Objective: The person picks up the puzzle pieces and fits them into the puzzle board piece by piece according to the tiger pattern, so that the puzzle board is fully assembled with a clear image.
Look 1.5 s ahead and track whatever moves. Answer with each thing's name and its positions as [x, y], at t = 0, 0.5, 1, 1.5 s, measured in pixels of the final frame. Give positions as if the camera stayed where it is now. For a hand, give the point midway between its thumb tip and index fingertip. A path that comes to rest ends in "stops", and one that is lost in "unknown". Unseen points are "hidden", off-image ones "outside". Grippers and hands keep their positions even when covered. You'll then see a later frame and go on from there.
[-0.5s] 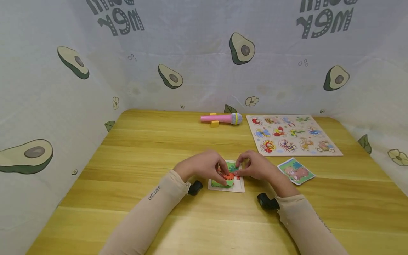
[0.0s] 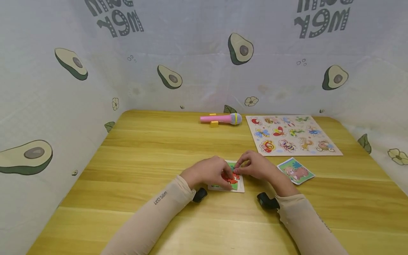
left hand: [240, 187] [242, 187] [244, 186] [235, 178]

